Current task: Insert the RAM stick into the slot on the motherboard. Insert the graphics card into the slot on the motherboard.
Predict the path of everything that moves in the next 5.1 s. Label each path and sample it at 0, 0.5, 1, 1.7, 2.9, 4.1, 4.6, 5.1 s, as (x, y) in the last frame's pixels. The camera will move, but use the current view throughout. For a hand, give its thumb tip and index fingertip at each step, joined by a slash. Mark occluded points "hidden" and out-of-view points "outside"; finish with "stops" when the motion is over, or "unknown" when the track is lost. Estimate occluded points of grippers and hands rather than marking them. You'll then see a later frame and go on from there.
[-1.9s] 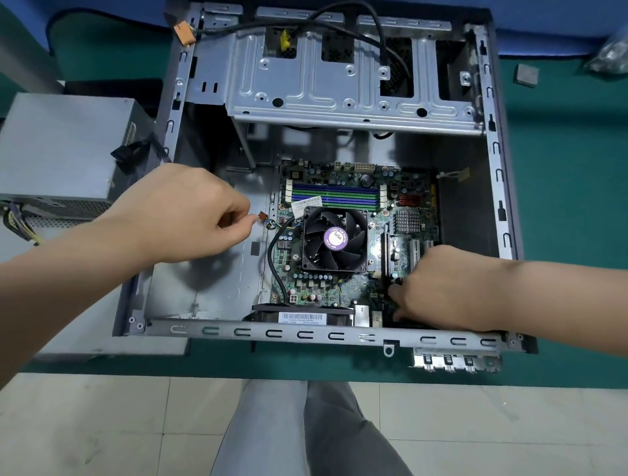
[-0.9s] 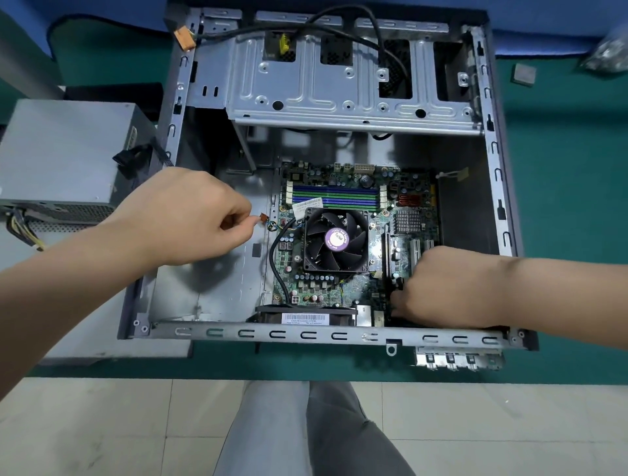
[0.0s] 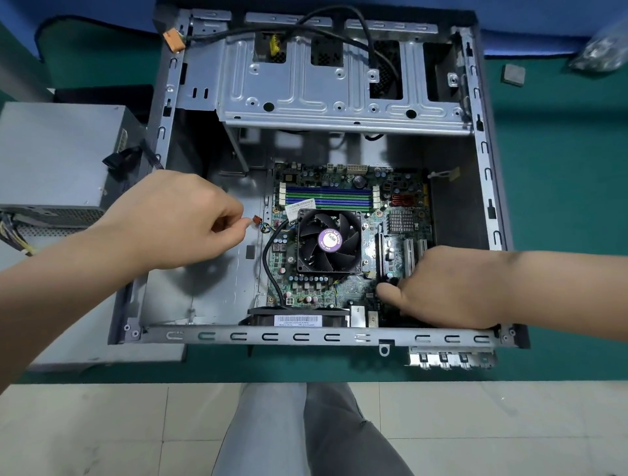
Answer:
slim silver screwdriver: hidden hidden hidden hidden (208, 118) (169, 276) (177, 271) (177, 271)
left hand: (244, 219)/(209, 231) (245, 220)/(208, 230) (245, 219)/(206, 229) (245, 220)/(211, 233) (195, 98)/(230, 118) (175, 268)/(157, 288) (150, 259)/(140, 264) (149, 278)/(146, 269)
right hand: (418, 287)/(381, 290) (385, 295)/(408, 293) (392, 303)/(410, 307) (403, 301)/(412, 300) (204, 130)/(224, 155) (221, 105)/(243, 113) stops

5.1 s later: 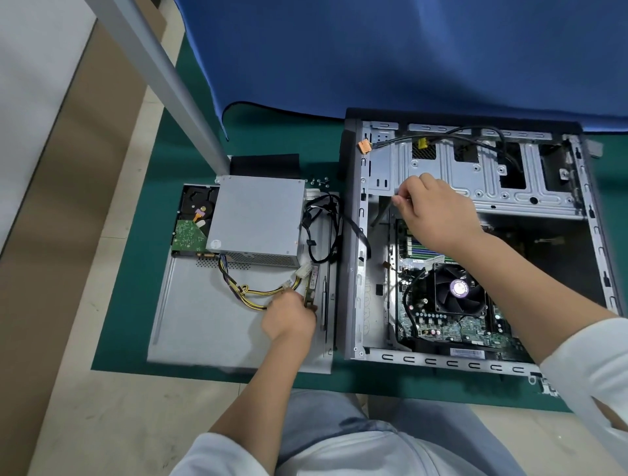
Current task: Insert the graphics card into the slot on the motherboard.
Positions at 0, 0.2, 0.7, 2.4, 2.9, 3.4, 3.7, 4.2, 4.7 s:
green RAM stick: (311, 292) (313, 288) (312, 280) (449, 237) (451, 234) (476, 224) (472, 225) (472, 224) (450, 228)
left hand: (303, 306)/(296, 298) (308, 304)/(302, 307) (306, 293)/(302, 298) (418, 241)/(409, 226) (409, 235)/(410, 230) (394, 236)/(400, 237) (395, 231)/(397, 230) stops
right hand: (396, 194)/(404, 195) (397, 196)/(404, 196) (396, 207)/(401, 197) (482, 247)/(459, 231) (481, 235)/(472, 232) (489, 238)/(493, 241) (479, 236)/(488, 243) (486, 239)/(491, 246) (475, 235)/(474, 231)

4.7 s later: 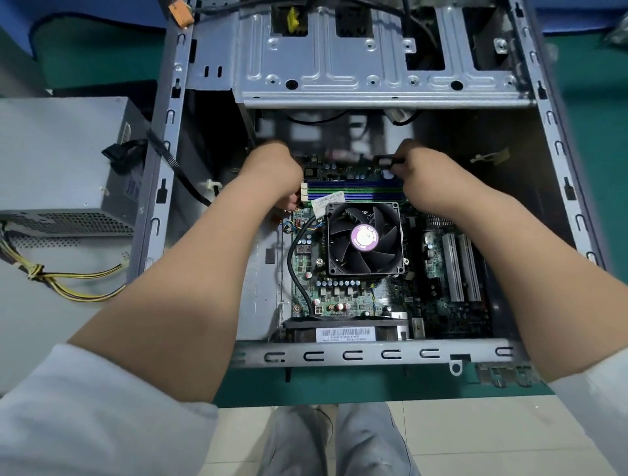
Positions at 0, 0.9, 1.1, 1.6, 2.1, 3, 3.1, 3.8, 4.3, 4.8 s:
green RAM stick: (361, 159) (355, 177) stops
left hand: (289, 174)/(293, 177) (315, 176)/(320, 166) (316, 175)/(320, 166) (313, 176)/(323, 171) (321, 178)/(324, 166) (317, 175)/(324, 167) (316, 175)/(323, 166) (316, 172)/(323, 163) (311, 171)/(323, 163) (316, 175)/(324, 162)
right hand: (397, 167)/(398, 163) (400, 176)/(392, 164) (400, 177)/(391, 168) (397, 179)/(389, 170) (404, 179)/(390, 171) (407, 172)/(391, 170) (417, 167)/(392, 167) stops

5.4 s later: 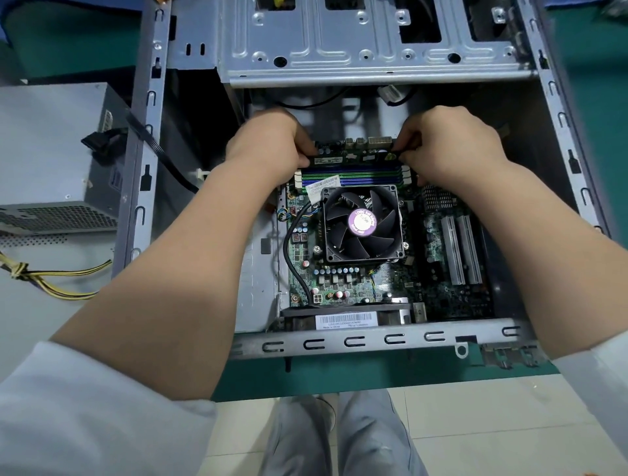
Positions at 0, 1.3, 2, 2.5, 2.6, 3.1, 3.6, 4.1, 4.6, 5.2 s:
left hand: (307, 162)/(316, 147) (308, 160)/(316, 146) (309, 158)/(315, 146) (309, 162)/(315, 147) (308, 162)/(316, 149) (293, 153)/(318, 152) (299, 151)/(319, 148) (304, 153)/(318, 144) (303, 156)/(317, 147) (306, 165)/(317, 153)

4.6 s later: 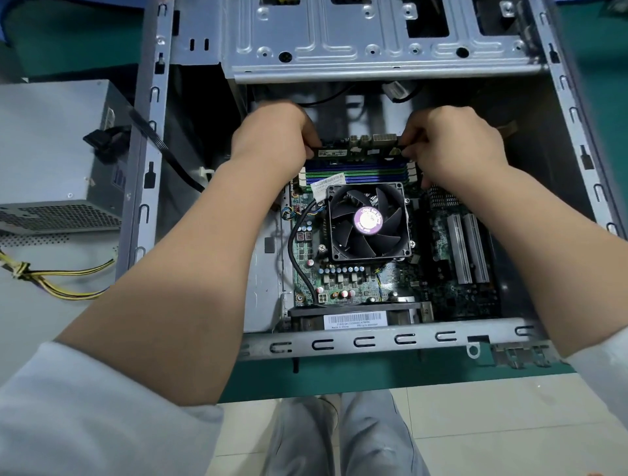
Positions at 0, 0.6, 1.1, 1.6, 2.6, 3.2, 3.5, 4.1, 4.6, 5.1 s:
green RAM stick: (358, 152) (358, 159) (361, 159) (362, 162) (349, 163) (352, 164) (360, 164) (359, 164) (353, 156) (353, 156)
left hand: (307, 153)/(321, 144) (310, 163)/(321, 150) (323, 162)/(328, 146) (321, 164)/(327, 146) (333, 166)/(307, 163) (332, 162)/(325, 158) (318, 167)/(299, 169) (311, 171)/(297, 173) (319, 150)/(299, 172) (227, 178)/(274, 153)
right hand: (413, 146)/(401, 147) (412, 150)/(398, 148) (419, 151)/(399, 151) (406, 158)/(395, 155) (358, 159)/(393, 138) (368, 163)/(392, 156) (394, 170)/(425, 169) (400, 168)/(425, 170) (388, 149)/(420, 169) (350, 155)/(363, 152)

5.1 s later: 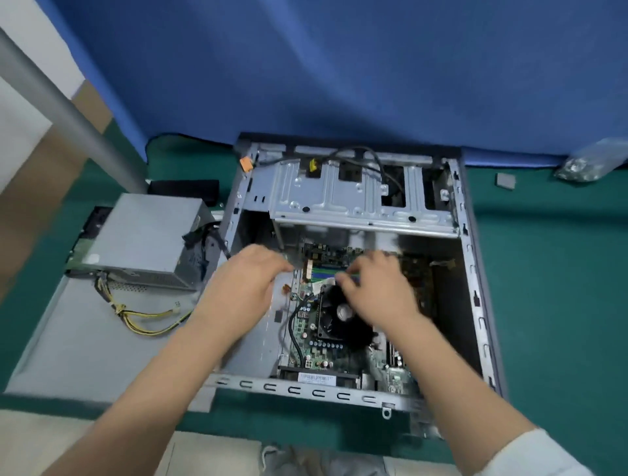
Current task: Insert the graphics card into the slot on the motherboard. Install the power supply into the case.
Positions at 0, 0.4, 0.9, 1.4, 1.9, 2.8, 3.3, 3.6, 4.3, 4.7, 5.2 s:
grey power supply with cables: (149, 239) (149, 239) (149, 239) (153, 240) (151, 229) (59, 142) (303, 241) (329, 303) (294, 300) (286, 302) (356, 281)
left hand: (259, 276)/(289, 265) (226, 288)/(248, 269) (184, 265)/(157, 231) (124, 281)/(80, 258) (96, 250)/(78, 236) outside (285, 135)/(263, 102) (363, 255)/(365, 234) (336, 282)/(324, 217) (314, 238)/(310, 181) (377, 300)/(374, 203)
right hand: (338, 267)/(351, 263) (335, 301)/(330, 279) (323, 289)/(333, 279) (317, 285)/(330, 278) (320, 297)/(325, 278) (301, 261)/(314, 245) (356, 234)/(367, 211) (367, 302)/(438, 241) (356, 284)/(341, 261) (339, 243)/(323, 240) (423, 262)/(412, 277)

